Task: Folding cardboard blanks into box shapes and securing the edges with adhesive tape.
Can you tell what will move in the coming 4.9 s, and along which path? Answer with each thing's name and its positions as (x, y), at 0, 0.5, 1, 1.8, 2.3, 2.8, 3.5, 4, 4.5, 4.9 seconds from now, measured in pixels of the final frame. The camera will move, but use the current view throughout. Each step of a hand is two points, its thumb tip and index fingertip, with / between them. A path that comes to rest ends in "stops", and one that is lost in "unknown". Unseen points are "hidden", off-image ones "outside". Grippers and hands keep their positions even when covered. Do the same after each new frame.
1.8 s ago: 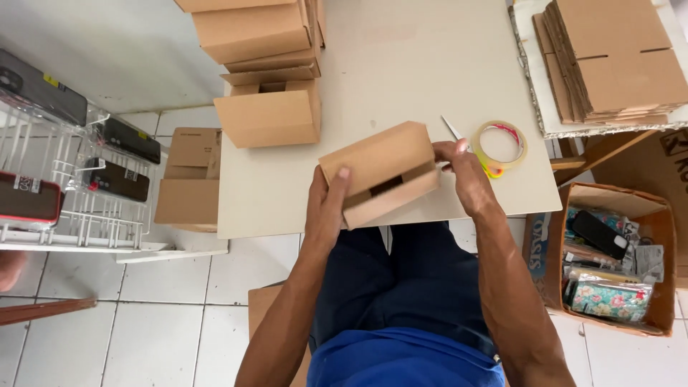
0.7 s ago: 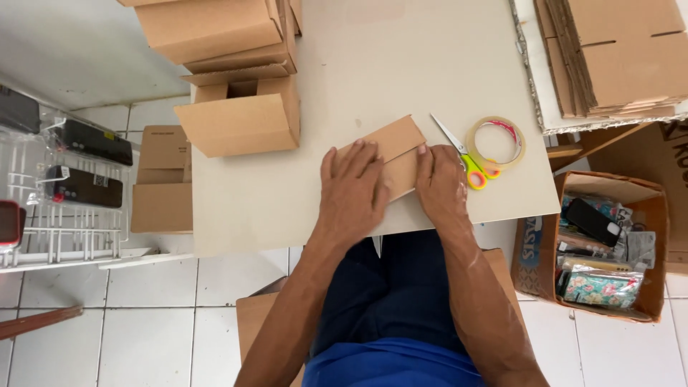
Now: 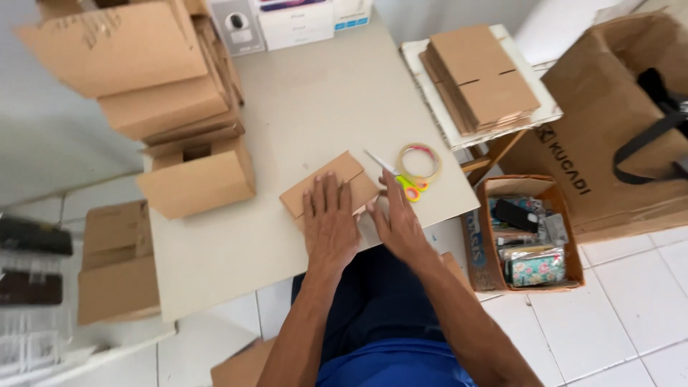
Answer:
small brown cardboard box: (330, 193) (330, 196) (329, 208) (332, 210) (329, 204) (334, 202) (328, 204) (331, 195) (332, 189) (332, 189)
roll of clear adhesive tape: (418, 162) (418, 162) (418, 162) (418, 162) (418, 162) (418, 162) (419, 158) (388, 152) (388, 141) (377, 137)
left hand: (357, 217)/(346, 184) (361, 210)/(345, 185) (345, 199)/(351, 197) (336, 192)/(318, 179) (335, 196)/(317, 178) (341, 195)/(336, 178) (339, 207)/(350, 189) (343, 193)/(352, 179) (336, 166)/(347, 153) (357, 143)/(354, 126)
right hand: (371, 205)/(386, 168) (448, 285)/(452, 267) (351, 192)/(351, 170) (344, 188)/(337, 175) (346, 185)/(338, 172) (356, 179)/(350, 155) (410, 181)/(410, 175) (408, 168)/(395, 164) (401, 162)/(388, 156) (385, 162)/(377, 151)

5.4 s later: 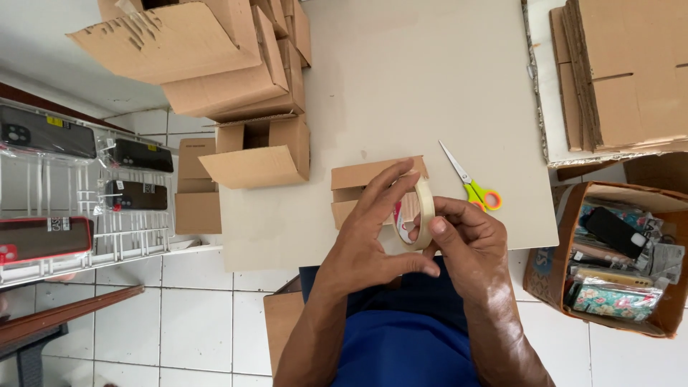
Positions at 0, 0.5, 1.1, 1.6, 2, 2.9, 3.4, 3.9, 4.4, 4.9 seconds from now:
roll of clear adhesive tape: (415, 212) (407, 222) (390, 227) (380, 234) (378, 234) (378, 228) (377, 218) (363, 236) (371, 233) (372, 234)
scissors with yellow-green and orange handles: (470, 184) (470, 184) (470, 184) (470, 184) (470, 184) (470, 184) (473, 185) (499, 169) (469, 203) (450, 199)
left hand: (440, 277)/(417, 177) (430, 265)/(418, 188) (409, 244)/(395, 189) (395, 239)/(389, 194) (394, 245)/(388, 194) (388, 238)/(383, 191) (386, 213)/(380, 175) (375, 236)/(369, 201) (384, 231)/(379, 194) (383, 230)/(381, 195)
right hand: (434, 218)/(426, 203) (437, 193)/(425, 184) (400, 187)/(397, 192) (393, 183)/(392, 190) (385, 187)/(385, 195) (470, 180)/(476, 167) (484, 204)/(485, 185) (513, 189)/(495, 173) (505, 222)/(468, 198) (483, 207)/(452, 196)

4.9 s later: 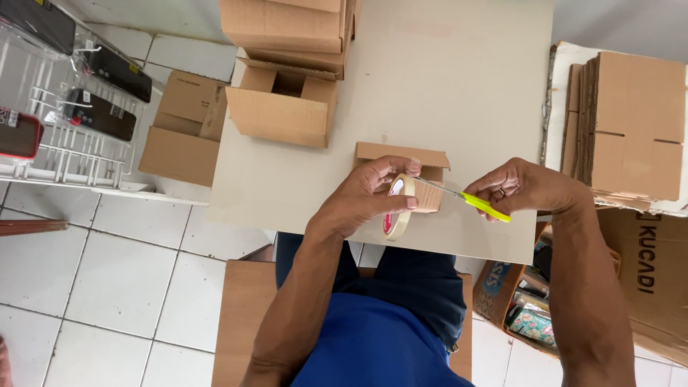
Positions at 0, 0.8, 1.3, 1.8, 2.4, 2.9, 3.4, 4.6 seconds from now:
roll of clear adhesive tape: (398, 209) (397, 208) (396, 206) (401, 210) (403, 217) (402, 212) (456, 227) (471, 236)
scissors with yellow-green and orange handles: (464, 197) (461, 189) (498, 181) (468, 159) stops
left hand: (416, 204)/(418, 172) (415, 204)/(418, 169) (415, 205)/(419, 166) (424, 215)/(427, 170) (427, 220)/(432, 178) (423, 220)/(417, 157) (434, 207)/(421, 150) (421, 187)/(424, 174)
right hand: (489, 212)/(461, 196) (487, 200)/(462, 188) (507, 196)/(488, 174) (489, 175)/(480, 168) (426, 175)/(422, 167) (453, 205)/(474, 171) (443, 258)/(476, 246) (429, 182)/(454, 170)

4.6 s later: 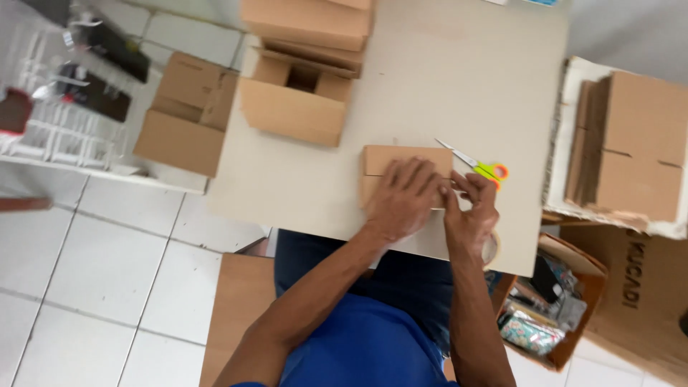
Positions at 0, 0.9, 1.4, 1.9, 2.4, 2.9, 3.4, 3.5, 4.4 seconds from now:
small brown cardboard box: (405, 177) (409, 169) stops
left hand: (435, 192)/(439, 179) (428, 197)/(401, 152) (423, 191)/(408, 152) (432, 185)/(439, 155) (430, 179)/(442, 155) (437, 170)/(439, 141) (448, 168)/(440, 139) (447, 168)/(441, 139) (442, 165)/(443, 138)
right hand: (442, 187)/(469, 177) (444, 191)/(472, 175) (437, 185)/(463, 174) (438, 181)/(465, 168) (460, 179)/(453, 176) (456, 174)/(446, 175) (455, 173)/(447, 175) (447, 174)/(445, 176) (446, 184)/(446, 169)

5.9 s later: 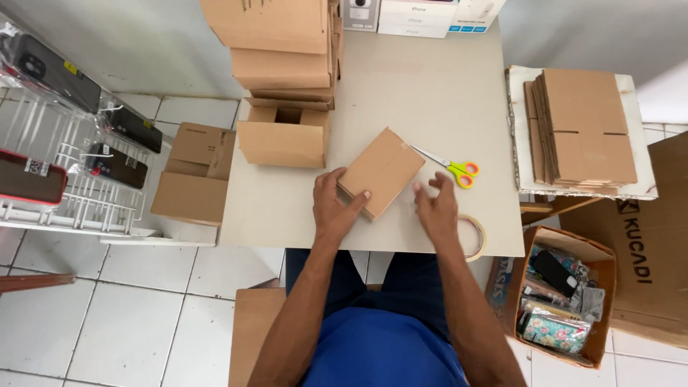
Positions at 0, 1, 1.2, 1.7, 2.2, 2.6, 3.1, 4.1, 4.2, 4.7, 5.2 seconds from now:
small brown cardboard box: (382, 173) (385, 190) (382, 188) (378, 176) (377, 178) (378, 179) (380, 178) (389, 168) stops
left hand: (368, 196)/(346, 171) (395, 225)/(401, 180) (401, 217)/(401, 177) (406, 202)/(397, 168) (405, 204)/(404, 171) (403, 203)/(403, 172) (406, 202)/(402, 171) (429, 185)/(441, 170) (438, 194)/(451, 181) (445, 208)/(464, 199) (447, 229)/(453, 204)
right hand: (417, 185)/(438, 175) (410, 179)/(395, 167) (406, 175)/(401, 166) (416, 185)/(418, 172) (415, 184)/(409, 181) (446, 250)/(454, 235) (457, 253)/(460, 246) (486, 258)/(482, 242) (488, 258)/(484, 241) (483, 255)/(472, 241) (476, 255)/(468, 242)

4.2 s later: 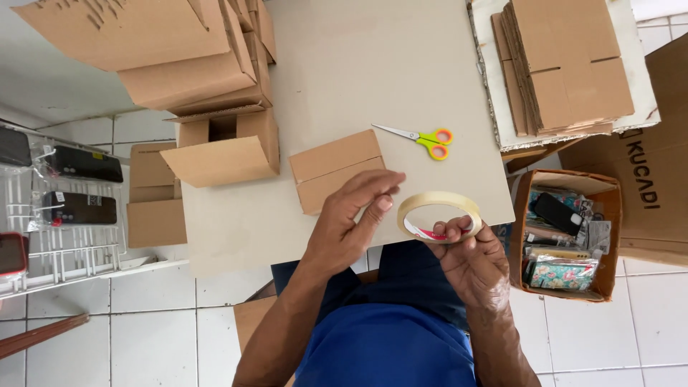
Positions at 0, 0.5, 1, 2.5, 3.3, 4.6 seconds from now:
roll of clear adhesive tape: (439, 217) (435, 234) (428, 236) (404, 229) (391, 220) (411, 206)
left hand: (390, 201)/(405, 179) (393, 228)/(415, 211) (405, 245)/(407, 213) (392, 199)/(397, 188) (374, 194)/(383, 182) (385, 219)/(375, 193)
right hand: (470, 242)/(463, 225) (464, 240)/(450, 227) (457, 241)/(445, 228) (435, 244)/(424, 221) (423, 243)/(428, 214) (444, 217)/(450, 196)

